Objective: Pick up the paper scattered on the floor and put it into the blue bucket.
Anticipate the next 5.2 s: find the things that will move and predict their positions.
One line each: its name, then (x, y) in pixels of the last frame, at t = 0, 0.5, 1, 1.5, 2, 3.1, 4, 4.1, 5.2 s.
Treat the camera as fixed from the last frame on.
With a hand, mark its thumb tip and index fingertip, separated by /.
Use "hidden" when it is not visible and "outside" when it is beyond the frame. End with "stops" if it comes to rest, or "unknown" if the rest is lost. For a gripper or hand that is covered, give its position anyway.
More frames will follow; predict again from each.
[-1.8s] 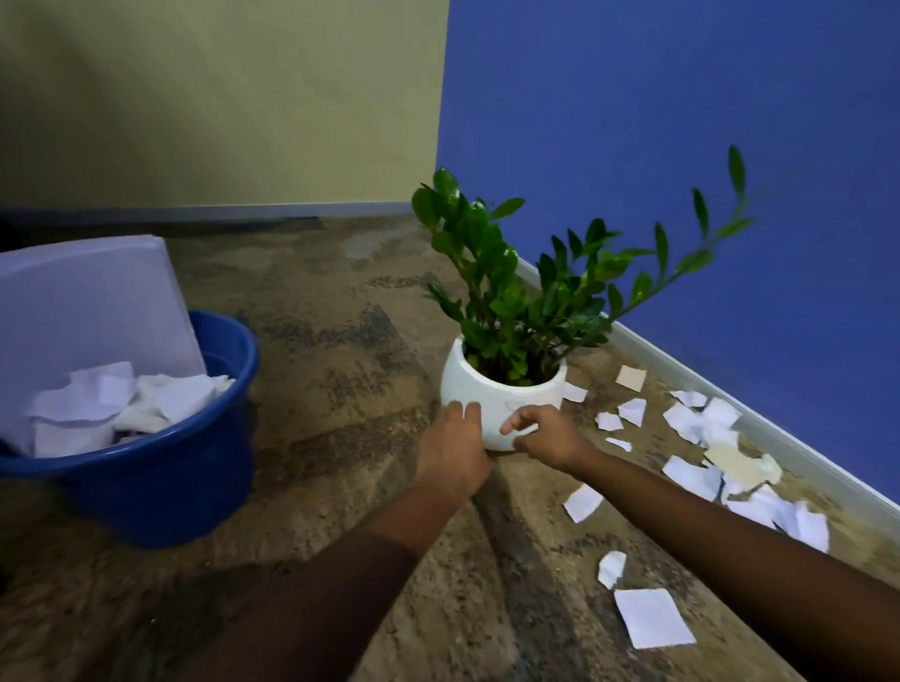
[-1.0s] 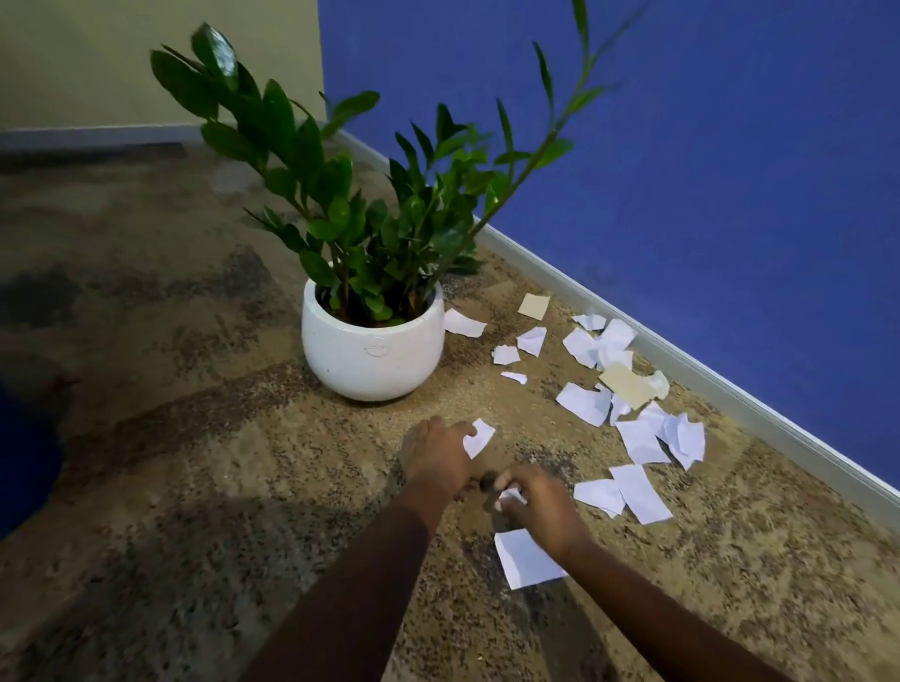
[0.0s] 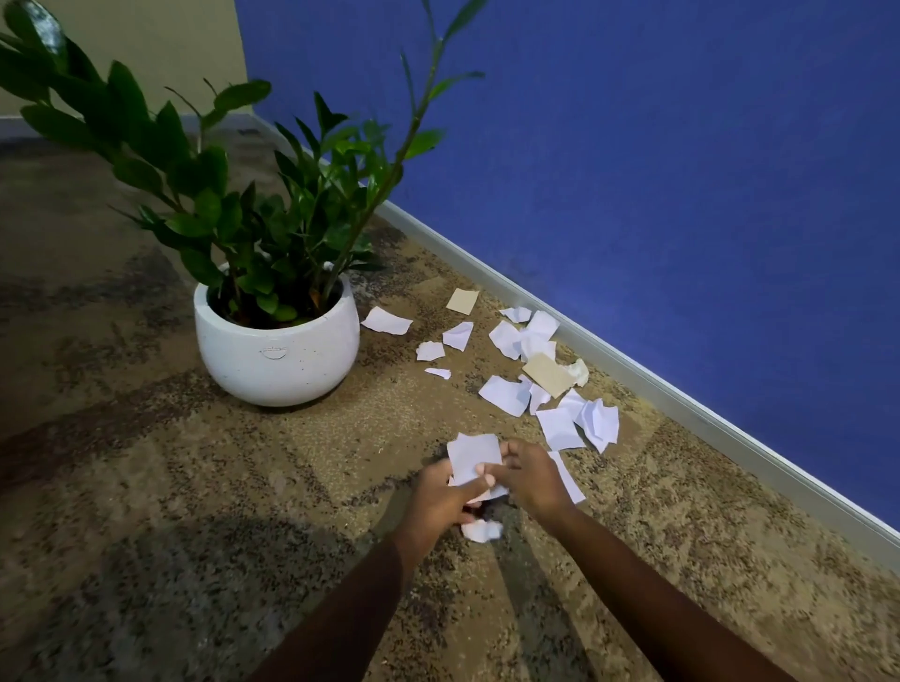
square white paper piece: (475, 460) (495, 507) (505, 515) (448, 462) (439, 452) outside outside hidden hidden
torn white paper piece: (498, 491) (523, 477) (528, 502) (453, 434) (443, 422) outside hidden hidden hidden
bunch of white paper scraps: (584, 423) (584, 423) (580, 421) (578, 416) (577, 424) outside outside hidden hidden
left hand: (487, 477)/(484, 470) (491, 522)/(487, 514) (494, 510)/(490, 481) (443, 476)/(432, 450) (436, 468)/(424, 441) outside outside outside (429, 418)/(424, 385)
right hand: (473, 465)/(484, 468) (505, 492)/(512, 458) (557, 437)/(567, 414) (569, 419)/(595, 402) (582, 433)/(594, 426) outside outside outside (500, 409)/(494, 404)

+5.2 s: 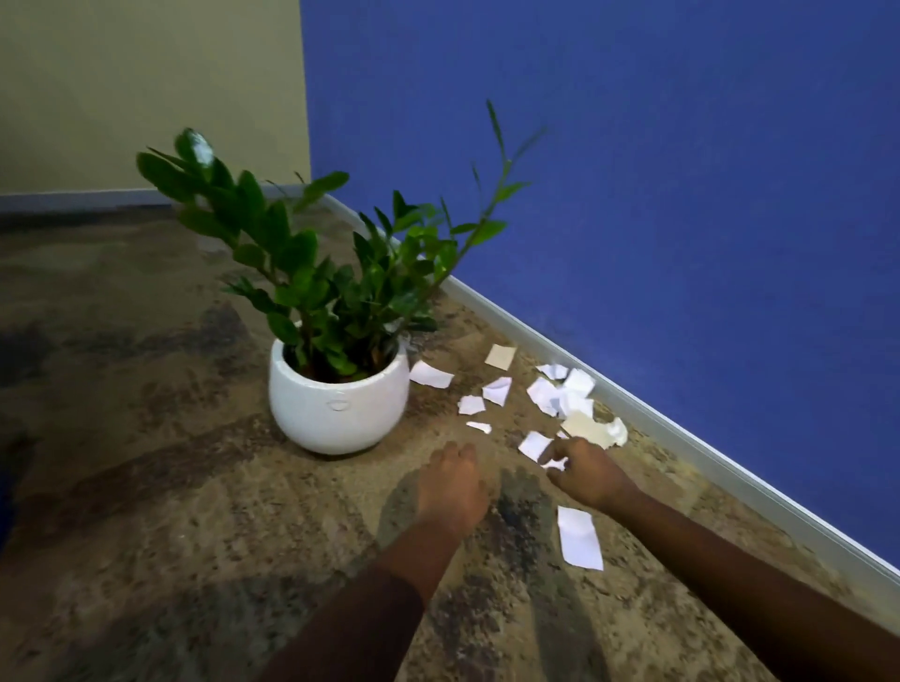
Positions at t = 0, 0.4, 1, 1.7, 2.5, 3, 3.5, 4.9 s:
rectangular white paper piece: (579, 537) (577, 536) (540, 507) (483, 467) (454, 454) (416, 426) (161, 354) hidden
wide white paper piece: (534, 446) (534, 446) (534, 446) (515, 500) (467, 494) (426, 474) (191, 424) hidden
beige and white paper bunch: (586, 430) (586, 430) (586, 430) (586, 430) (567, 438) (487, 462) (244, 393) hidden
left hand: (478, 473)/(472, 440) (496, 527)/(488, 498) (520, 505)/(515, 493) (494, 479)/(486, 470) (459, 476)/(445, 464) (418, 446)/(406, 434) (175, 393)/(184, 385) (147, 366)/(162, 334)
right hand: (544, 468)/(537, 462) (560, 535)/(577, 501) (534, 480)/(530, 475) (525, 479)/(519, 478) (556, 442)/(577, 424) (476, 469)/(488, 449) (223, 414)/(239, 395) (198, 340)/(181, 338)

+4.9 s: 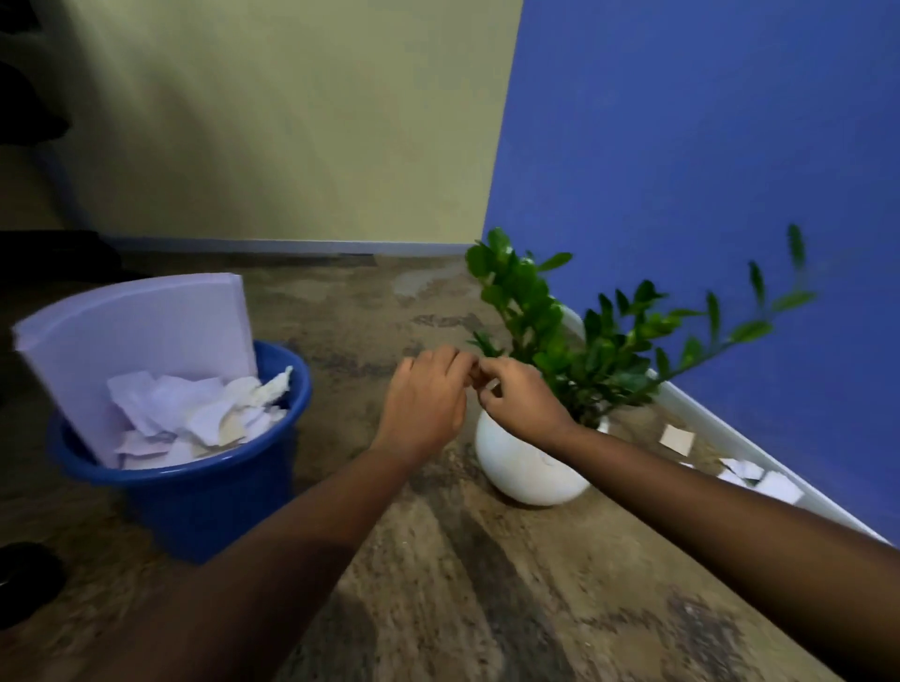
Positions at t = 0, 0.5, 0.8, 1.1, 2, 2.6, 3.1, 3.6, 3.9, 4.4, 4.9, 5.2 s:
creased white paper piece: (733, 478) (733, 478) (733, 478) (733, 478) (731, 511) (704, 499) (642, 498) (637, 502) (640, 515) (609, 513) (361, 372) (230, 378)
ragged white paper piece: (780, 517) (780, 517) (780, 517) (775, 512) (741, 510) (711, 537) (738, 560) stops
folded white paper piece: (778, 487) (778, 487) (778, 487) (778, 487) (778, 487) (778, 487) (754, 487) (710, 495) (680, 500) (642, 534) (398, 400) (264, 348)
triangular white paper scrap: (679, 476) (679, 476) (679, 476) (679, 476) (679, 476) (679, 476) (679, 476) (658, 484) hidden hidden hidden hidden
left hand: (451, 402)/(462, 379) (648, 479)/(659, 444) (673, 520)/(661, 483) (690, 571)/(663, 527) (678, 544)/(664, 511) (718, 526)/(710, 500) (654, 512)/(628, 503) (648, 524)/(627, 510) (641, 538)/(626, 528) (628, 509)/(627, 514) (376, 384)/(372, 370) (210, 348)/(207, 355)
right hand: (485, 388)/(468, 384) (714, 491)/(693, 490) (761, 522)/(751, 521) (766, 512)/(768, 522) (739, 511)/(735, 497) (713, 476)/(686, 480) (716, 474)/(742, 471) (638, 503)/(631, 479) (673, 527)/(661, 524) (607, 526)/(596, 494) (389, 400)/(383, 381) (270, 364)/(263, 336)

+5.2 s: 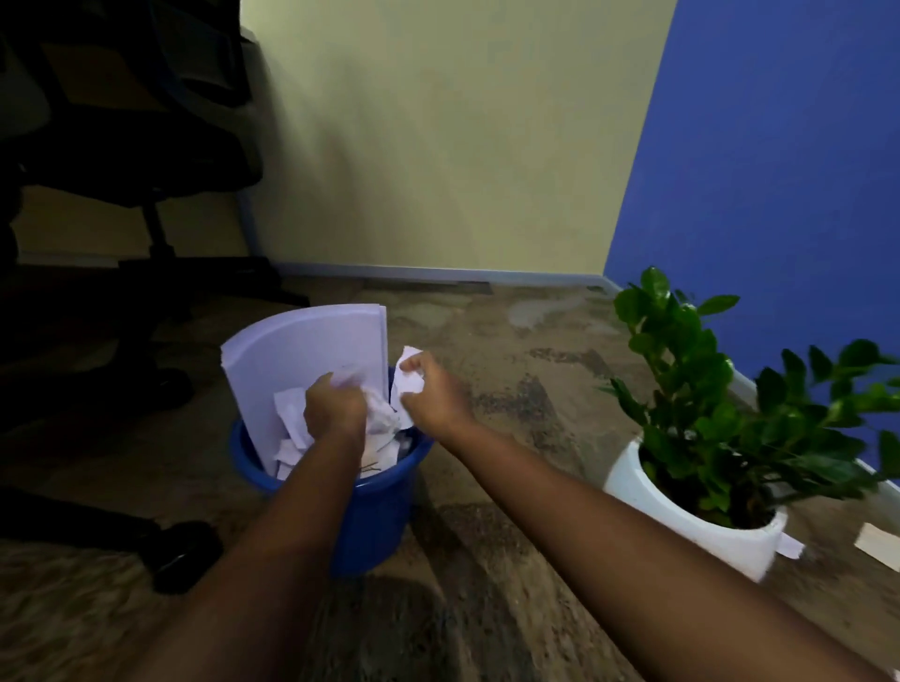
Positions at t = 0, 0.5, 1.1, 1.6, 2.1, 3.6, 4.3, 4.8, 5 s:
small crumpled white paper: outside outside outside outside outside (874, 553) (877, 564) (899, 671) outside
beige paper square: (879, 546) (879, 546) (879, 546) (879, 546) (879, 546) (880, 538) (889, 538) (886, 613) (874, 632)
oblong white paper scrap: (790, 547) (790, 547) (790, 547) (790, 547) (790, 547) (770, 531) (769, 542) (811, 609) (833, 646)
left hand: (355, 373)/(351, 378) (461, 400)/(449, 339) (828, 610)/(850, 551) (861, 674)/(845, 612) (844, 635)/(814, 583) (831, 614)/(777, 525) (815, 599)/(776, 536) (817, 592)/(795, 569) (846, 651)/(823, 607)
right hand: (405, 394)/(401, 366) (475, 412)/(464, 391) (872, 611)/(833, 593) outside/(890, 660) outside/(886, 667) (855, 538)/outside (897, 565)/(895, 544) outside/(899, 613) outside/(881, 632)

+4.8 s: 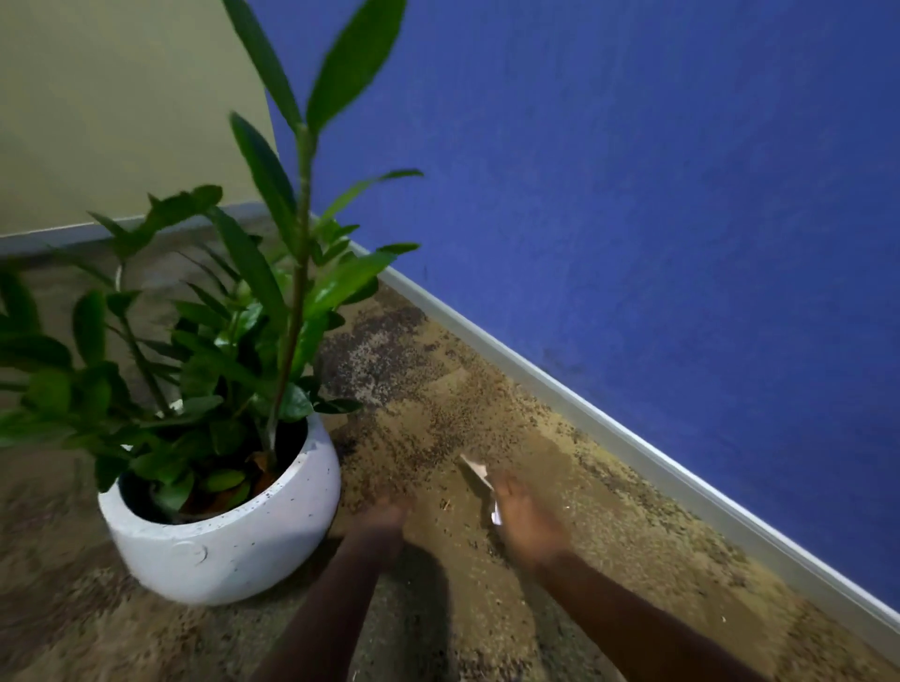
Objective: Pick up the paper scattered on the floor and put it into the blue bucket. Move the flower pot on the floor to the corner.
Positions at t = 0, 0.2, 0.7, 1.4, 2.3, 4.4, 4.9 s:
green plant in white pot: (221, 513) (221, 513) (221, 513) (221, 513) (221, 513) (222, 495) outside
small crumpled white paper: (496, 515) (470, 538) (210, 546) outside hidden hidden hidden
beige paper square: (478, 472) (442, 514) (149, 553) hidden outside stops
oblong white paper scrap: (393, 521) (395, 560) (71, 617) hidden hidden hidden hidden
left hand: (405, 495)/(401, 474) (395, 566)/(410, 508) (134, 547)/(146, 568) outside outside (162, 536)/(177, 534) unknown
right hand: (491, 507)/(485, 467) (449, 523)/(448, 510) (154, 552)/(168, 531) outside outside unknown

